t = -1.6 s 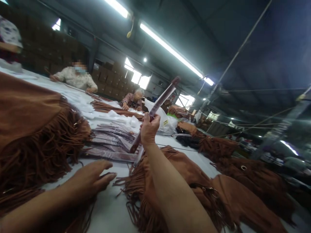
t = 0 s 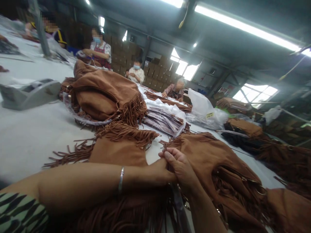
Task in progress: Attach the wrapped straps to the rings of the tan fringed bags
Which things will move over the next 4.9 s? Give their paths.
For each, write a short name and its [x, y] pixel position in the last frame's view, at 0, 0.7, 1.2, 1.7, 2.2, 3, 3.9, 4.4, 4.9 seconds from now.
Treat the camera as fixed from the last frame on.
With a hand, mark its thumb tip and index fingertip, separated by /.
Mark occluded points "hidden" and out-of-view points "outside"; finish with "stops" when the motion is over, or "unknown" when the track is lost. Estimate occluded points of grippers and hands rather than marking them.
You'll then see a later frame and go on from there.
plastic-wrapped brown strap: [180, 206] [184, 201] [175, 184] [175, 174] [183, 181] [170, 179] [163, 183] [159, 186] [163, 182]
tan fringed bag: [121, 181] [121, 181] [121, 181] [126, 166] [128, 172] [124, 182] [118, 181] stops
left hand: [183, 173]/[182, 168] [166, 154]/[159, 163] [160, 138]/[160, 133] [157, 137]/[158, 134] [162, 145]/[160, 139] [156, 151]/[160, 144] [151, 148]/[157, 141] [151, 148]/[154, 142] [153, 148]/[154, 144]
right hand: [164, 152]/[163, 153] [160, 162]/[159, 160] [169, 145]/[165, 148] [168, 144]/[164, 148] [177, 145]/[171, 150] [160, 148]/[161, 152] unknown

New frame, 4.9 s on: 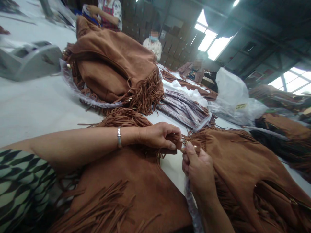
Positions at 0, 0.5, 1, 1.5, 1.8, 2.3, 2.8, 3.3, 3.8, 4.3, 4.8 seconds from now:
plastic-wrapped brown strap: [191, 204] [207, 203] [190, 200] [200, 201] [192, 199] [200, 205] [206, 204] [204, 201] [200, 201] [208, 197] [211, 186]
tan fringed bag: [127, 188] [131, 189] [129, 185] [131, 189] [131, 186] [133, 189] [135, 187] [135, 186] [134, 186] [136, 186] [135, 184]
left hand: [176, 149]/[178, 143] [167, 157]/[174, 154] [183, 158]/[176, 144] [171, 156]/[173, 152] [183, 152]/[183, 143] [183, 155]/[180, 143] [179, 153]/[178, 145] [178, 151]/[177, 142] [178, 153]/[180, 143] [177, 154]/[173, 144] [175, 156]/[171, 147]
right hand: [186, 141]/[186, 151] [178, 151]/[179, 160] [188, 140]/[183, 141] [182, 144]/[181, 151] [193, 140]/[189, 146] [201, 145]/[193, 150] [191, 147]/[188, 151] [193, 146]/[190, 150] [189, 146]/[187, 154] [191, 142]/[186, 145] [184, 140]/[184, 152]

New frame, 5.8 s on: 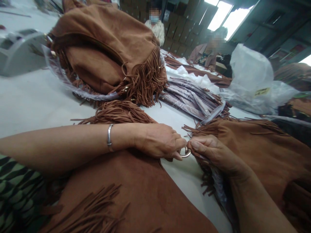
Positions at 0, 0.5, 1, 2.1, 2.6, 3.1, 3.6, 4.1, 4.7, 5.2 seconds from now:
plastic-wrapped brown strap: [222, 196] [222, 204] [216, 215] [252, 217] [250, 209] [223, 152] [258, 146] [222, 169] [217, 165] [258, 198]
tan fringed bag: [131, 189] [130, 190] [131, 190] [130, 180] [130, 176] [123, 168] [134, 192] stops
left hand: [180, 159]/[176, 150] [184, 158]/[178, 148] [183, 157]/[181, 143] [186, 140]/[182, 132] [182, 137]/[189, 127] [184, 111]/[186, 110] [264, 178]/[222, 176] [231, 207]/[219, 222] [231, 173]/[205, 175] [270, 179]/[249, 181]
right hand: [192, 141]/[202, 156] [191, 148]/[192, 162] [187, 154]/[192, 173] [195, 134]/[197, 148] [187, 131]/[190, 143] [218, 162]/[221, 162] [251, 131]/[249, 146] [245, 187]/[221, 170] [235, 155]/[219, 168] [264, 200]/[236, 184]

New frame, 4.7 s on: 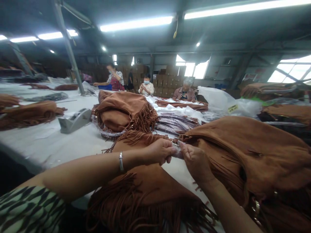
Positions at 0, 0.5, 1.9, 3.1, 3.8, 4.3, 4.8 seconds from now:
plastic-wrapped brown strap: [178, 151] [194, 160] [187, 165] [175, 146] [178, 154] [173, 152] [173, 155]
tan fringed bag: [143, 181] [143, 181] [139, 169] [139, 177] [135, 186] [134, 183] [133, 183]
left hand: [180, 151]/[173, 157] [195, 149]/[189, 153] [183, 153]/[181, 156] [178, 147]/[182, 164] [171, 175]/[172, 175] [171, 168]/[170, 167] [171, 168]/[171, 165]
right hand: [184, 144]/[185, 156] [191, 156]/[186, 157] [186, 144]/[187, 153] [180, 155]/[179, 157] [175, 169]/[178, 178] [177, 162]/[179, 168] [178, 154]/[179, 162]

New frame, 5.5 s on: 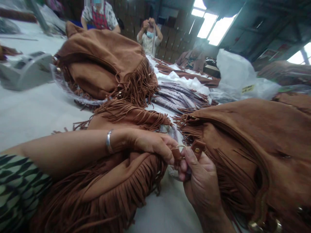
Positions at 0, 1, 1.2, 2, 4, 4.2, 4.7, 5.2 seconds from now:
plastic-wrapped brown strap: [185, 155] [187, 145] [191, 148] [191, 151] [205, 155] [202, 154] [200, 151] [198, 147]
tan fringed bag: [117, 165] [121, 169] [123, 168] [117, 166] [120, 169] [118, 166] [116, 165] [114, 169]
left hand: [175, 167]/[180, 166] [183, 160]/[183, 165] [186, 157]/[189, 165] [178, 141]/[188, 159] [188, 149]/[176, 158] [185, 150]/[175, 158] [181, 148]/[174, 155] [187, 147]/[182, 158]
right hand: [186, 148]/[184, 155] [183, 159]/[183, 160] [185, 153]/[183, 155] [199, 144]/[189, 153] [180, 164]/[185, 179] [177, 163]/[182, 179] [177, 160]/[183, 174] [181, 155]/[186, 172]

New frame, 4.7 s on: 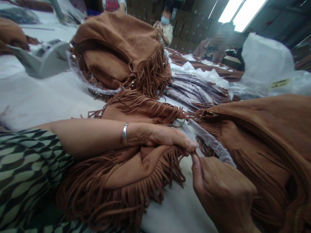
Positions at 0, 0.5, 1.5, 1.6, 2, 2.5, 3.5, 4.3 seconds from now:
plastic-wrapped brown strap: [222, 151] [220, 146] [207, 149] [209, 150] [202, 149] [203, 151] [204, 146] [243, 146]
tan fringed bag: [129, 157] [127, 160] [128, 157] [125, 157] [127, 155] [123, 159] [125, 160] [123, 153]
left hand: [199, 146]/[190, 153] [208, 146]/[200, 157] [194, 155]/[182, 163] [194, 159]/[179, 165] [195, 167]/[179, 169] [202, 168]/[190, 168] [196, 177]/[182, 171] [243, 175]/[263, 140]
right hand: [194, 158]/[199, 174] [199, 153]/[203, 172] [196, 163]/[199, 176] [194, 165]/[196, 176] [196, 168]/[193, 172] [208, 163]/[207, 171] [210, 157]/[209, 156] [206, 148]/[191, 141]

